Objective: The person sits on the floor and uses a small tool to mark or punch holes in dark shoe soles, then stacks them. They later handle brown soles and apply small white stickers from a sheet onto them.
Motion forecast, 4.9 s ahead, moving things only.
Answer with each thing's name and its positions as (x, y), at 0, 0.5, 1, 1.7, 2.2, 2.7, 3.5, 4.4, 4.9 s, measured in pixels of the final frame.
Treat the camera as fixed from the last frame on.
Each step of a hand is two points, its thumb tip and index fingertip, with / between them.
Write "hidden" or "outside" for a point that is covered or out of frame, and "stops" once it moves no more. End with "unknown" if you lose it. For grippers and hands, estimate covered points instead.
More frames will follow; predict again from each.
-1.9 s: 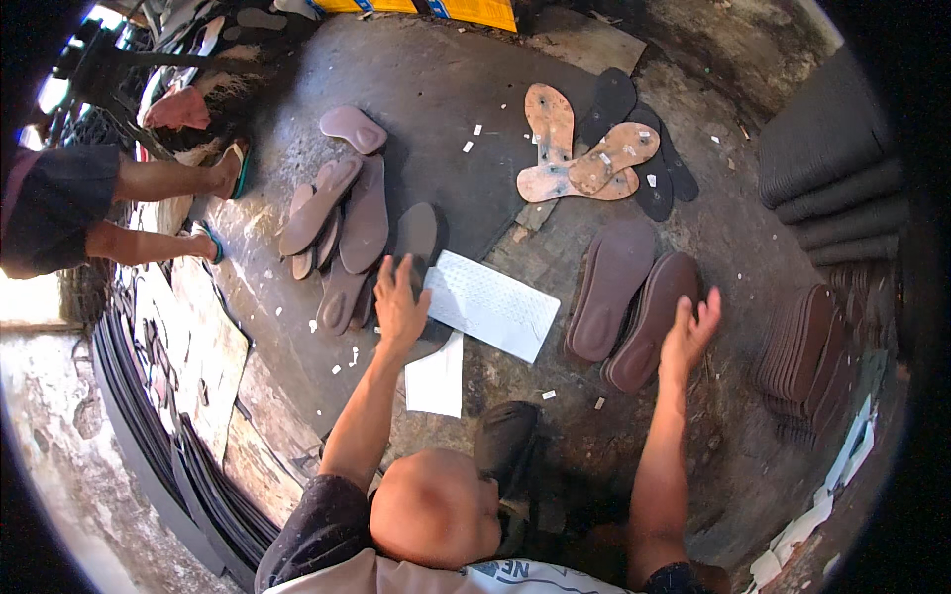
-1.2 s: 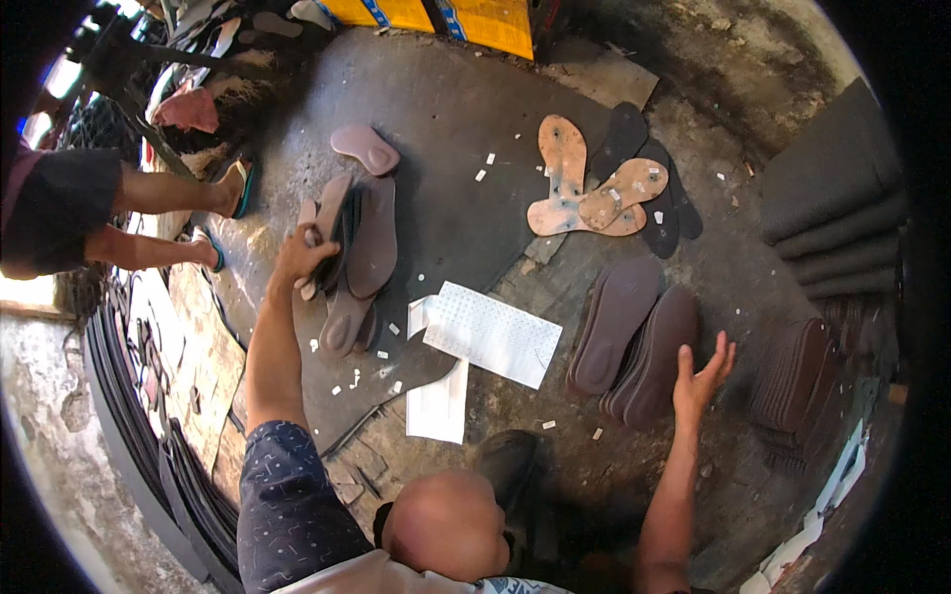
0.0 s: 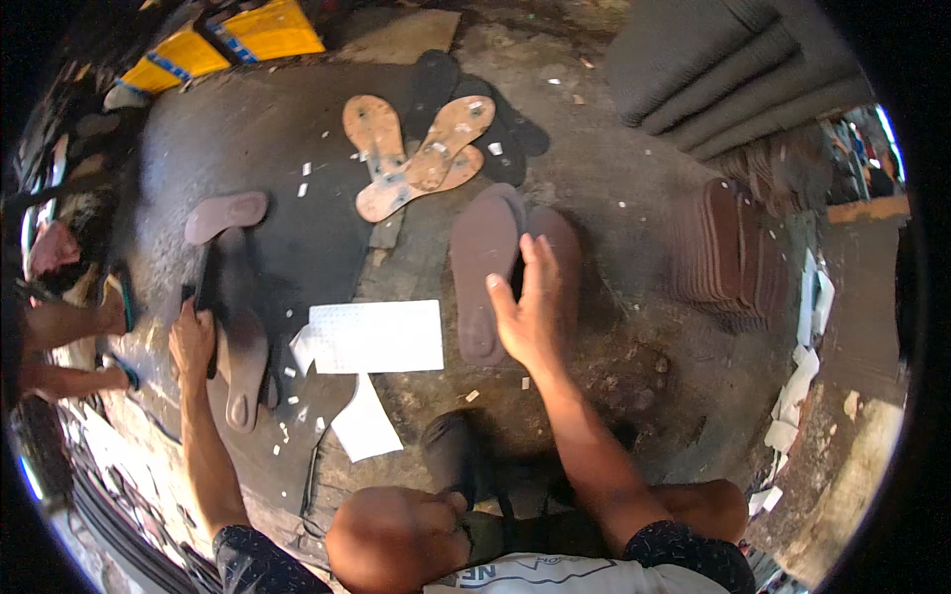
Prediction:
brown insole: (226, 215) (226, 215) (226, 215) (226, 215) (226, 215) (226, 215) (216, 206) (260, 306) (556, 290)
bunch of brown insoles: (484, 275) (462, 287) (462, 287) (462, 287) (462, 287) (462, 287) hidden hidden hidden
brown insole: hidden (196, 345) (175, 317) (404, 278) (367, 297) (308, 293) (368, 167) hidden hidden
bunch of brown insoles: (244, 368) (244, 368) (244, 368) (221, 355) (222, 337) (348, 275) (408, 200) (402, 227) (501, 261)
left hand: (203, 318)/(193, 304) (397, 317)/(387, 281) (226, 335)/(197, 335) (249, 364)/(212, 352) (270, 344)/(225, 348) (391, 371)/(347, 318) (291, 231)/(271, 220) (273, 308)/(263, 291) (409, 277)/(373, 252)
right hand: (495, 279)/(531, 235) (499, 252)/(532, 204) (485, 254)/(497, 211) (435, 296)/(436, 269) (402, 311)/(400, 291) (347, 305)/(361, 264) (431, 176)/(414, 186) (427, 219)/(453, 174) (582, 269)/(594, 260)

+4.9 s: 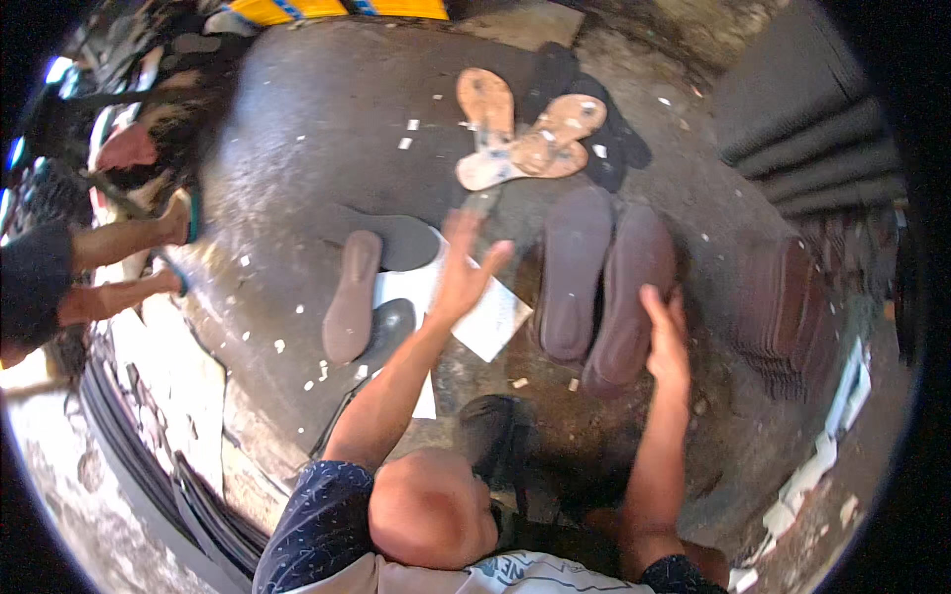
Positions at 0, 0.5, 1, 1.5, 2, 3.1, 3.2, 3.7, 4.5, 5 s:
white sticker sheet: (484, 315) (484, 315) (484, 315) (484, 315) (443, 266) (600, 123) (592, 132) (628, 173) (630, 362) (651, 314)
dark-backed insole: (389, 239) (389, 239) (386, 230) (568, 270) (579, 273) stops
brown insole: (632, 297) (706, 307) (706, 307) (649, 298) (637, 307) (637, 307) (637, 307) (637, 307) (618, 303) (672, 238)
brown insole: (351, 294) (517, 278) (555, 271) hidden hidden hidden hidden hidden hidden hidden
left hand: (489, 253)/(459, 221) (475, 303)/(511, 283) (356, 266)/(360, 212) (548, 269)/(525, 225) (403, 270)/(383, 244) (626, 172)/(639, 174) (624, 174)/(633, 174) (631, 212)/(638, 218) (625, 398)/(623, 374) (642, 321)/(640, 303)
right hand: (656, 286)/(666, 281) (561, 285)/(561, 257) (683, 301)/(698, 281) (638, 287)/(653, 270) (679, 235)/(698, 213) (666, 189)/(671, 176) (667, 191)/(672, 181) (688, 212)/(704, 174) (624, 231)/(629, 233) (680, 220)/(679, 203)

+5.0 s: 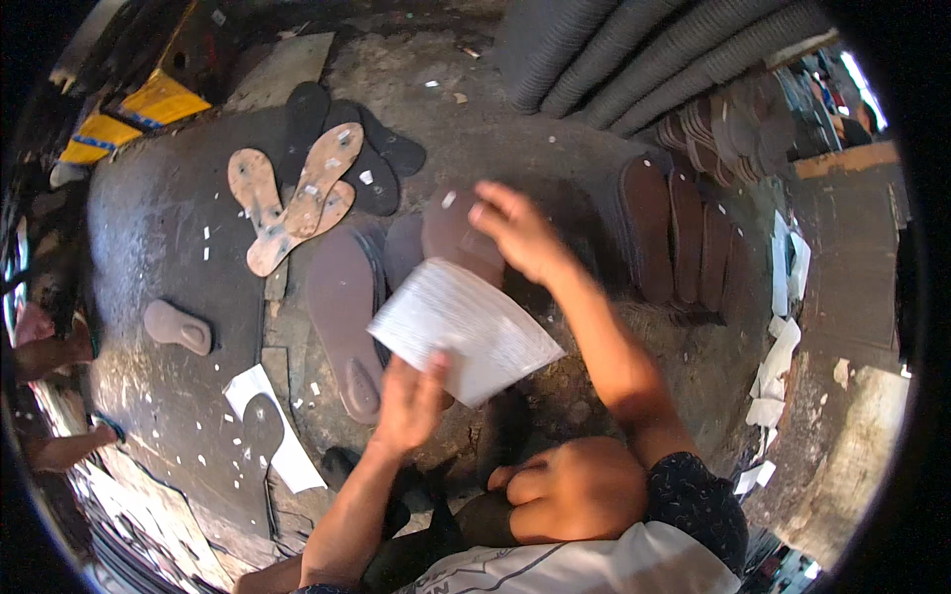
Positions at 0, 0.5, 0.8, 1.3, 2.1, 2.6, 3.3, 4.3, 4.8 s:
white sticker sheet: (464, 330) (363, 234) (360, 229) (348, 224) (479, 347) (486, 343) (358, 251) (344, 239) (469, 337)
brown insole: (461, 241) (524, 212) (524, 212) (524, 212) (524, 212) (524, 212) hidden hidden hidden
brown insole: hidden (433, 349) (433, 349) (433, 349) (426, 300) (424, 283) (525, 207) stops
left hand: (434, 353)/(437, 330) (371, 262)/(387, 252) (380, 259)/(397, 252) (373, 253)/(391, 245) (476, 381)/(463, 352) (473, 369)/(469, 343) (375, 276)/(387, 265) (369, 262)/(385, 253) (440, 364)/(446, 376)
right hand: (474, 212)/(477, 190) (414, 258)/(414, 242) (419, 258)/(423, 246) (417, 259)/(410, 226) (423, 220)/(428, 203) (441, 250)/(443, 227) (410, 262)/(411, 250) (412, 267)/(414, 253) (440, 223)/(448, 182)

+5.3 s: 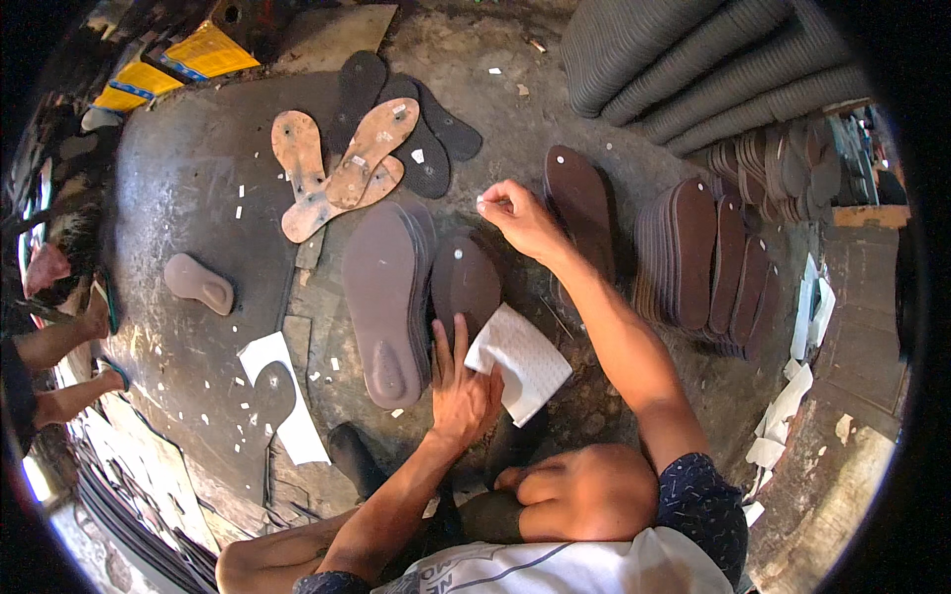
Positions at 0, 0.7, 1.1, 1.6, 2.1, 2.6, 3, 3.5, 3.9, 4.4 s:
white sticker sheet: (519, 361) (485, 302) (401, 223) (392, 220) (460, 313) (521, 373) (517, 372) (465, 265) (395, 225) (392, 224)
brown insole: (465, 290) (550, 223) (586, 217) (586, 217) (586, 217) (586, 217) (586, 217) hidden hidden hidden
brown insole: hidden hidden (472, 342) (472, 342) (468, 310) (466, 289) (462, 288) (590, 215) stops
left hand: (498, 372)/(486, 351) (448, 325)/(456, 319) (403, 258)/(414, 245) (408, 262)/(425, 254) (455, 318)/(464, 332) (494, 366)/(476, 373) (491, 359)/(476, 364) (399, 287)/(413, 278) (408, 258)/(420, 247) (400, 252)/(417, 238)
right hand: (478, 216)/(484, 203) (553, 178)/(556, 160) (462, 246)/(462, 228) (450, 264)/(456, 248) (480, 228)/(494, 187) (478, 218)/(482, 198) (476, 236)/(477, 222) (595, 155)/(600, 130) (441, 259)/(447, 246) (442, 255)/(443, 229)

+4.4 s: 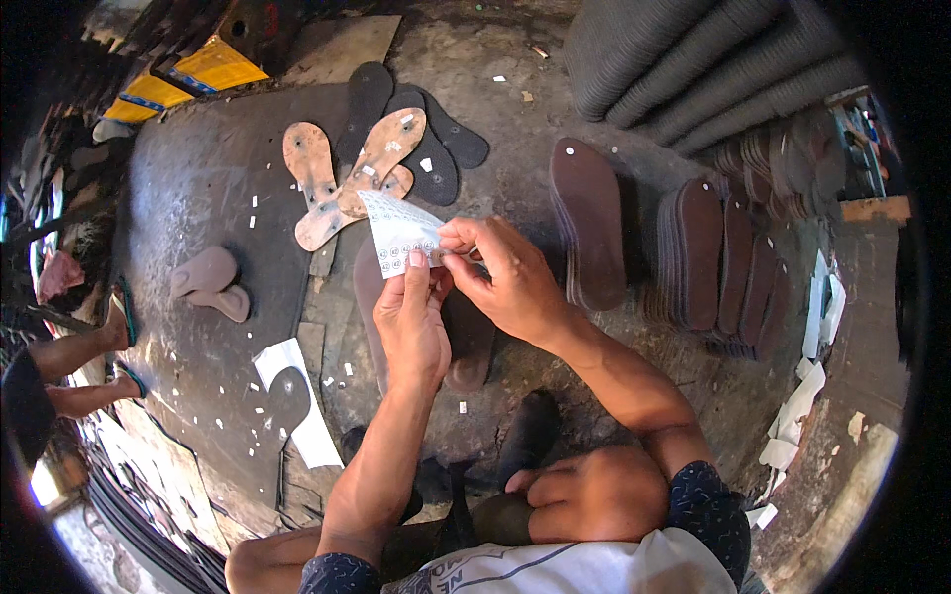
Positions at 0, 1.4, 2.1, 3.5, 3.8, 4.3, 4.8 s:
white sticker sheet: (401, 233) (354, 184) (296, 387) (299, 404) stops
brown insole: (468, 342) (468, 342) (468, 304) (599, 215) (599, 215) (599, 215) hidden
brown insole: hidden hidden hidden (244, 183) (400, 229) (437, 232) (593, 219)
left hand: (409, 260)/(425, 247) (354, 229)/(368, 212) (259, 402)/(265, 406) (276, 236)/(231, 203) (393, 327)/(366, 243) (420, 329)/(400, 249) (592, 224)/(546, 207)
right hand: (449, 262)/(449, 237) (425, 215)/(441, 155) (470, 279)/(482, 226) (581, 162)/(576, 139) (441, 151)/(436, 152) (482, 165)/(501, 125) (607, 194)/(633, 182)

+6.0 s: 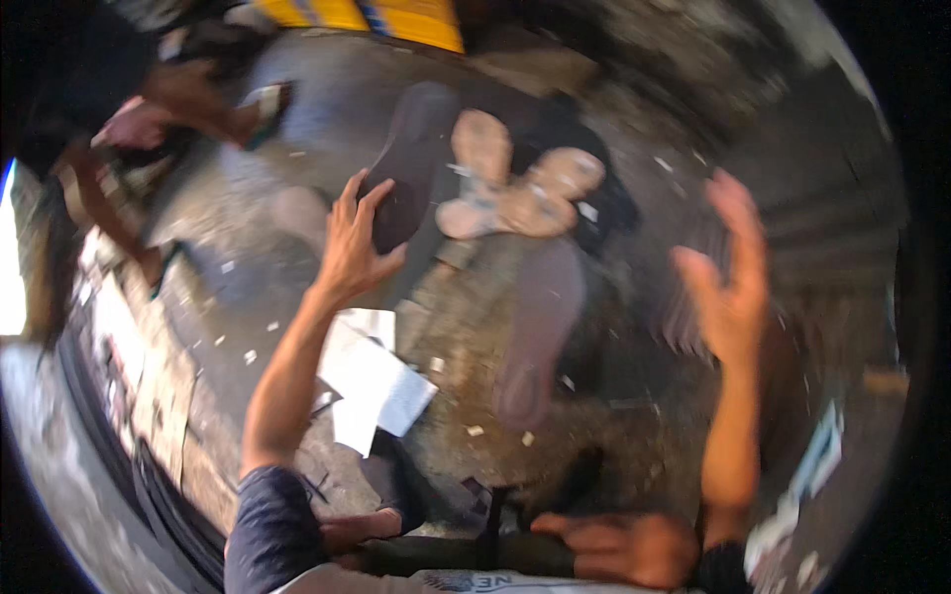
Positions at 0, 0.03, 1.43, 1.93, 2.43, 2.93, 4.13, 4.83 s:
white sticker sheet: (376, 377) (376, 377) (373, 377) (415, 258) (608, 347) (618, 286) (411, 233) (443, 242)
brown insole: (409, 166) (451, 182) (721, 287) (721, 287) (721, 287) (721, 287) (721, 287) hidden
dark-backed insole: hidden hidden (581, 323) (569, 334) hidden hidden (571, 338) (723, 283)
left hand: (400, 246)/(387, 180) (410, 263)/(414, 201) (350, 363)/(351, 342) (359, 245)/(364, 217) (511, 247)/(546, 244) (544, 298)/(558, 291) (360, 242)/(369, 225) (379, 260)/(395, 241)
right hand: (726, 254)/(750, 218) (693, 266)/(718, 215) (623, 336)/(615, 318) (555, 339)/(582, 310) (646, 313)/(638, 276) (634, 313)/(660, 289) (570, 318)/(607, 285) (720, 232)/(746, 212)

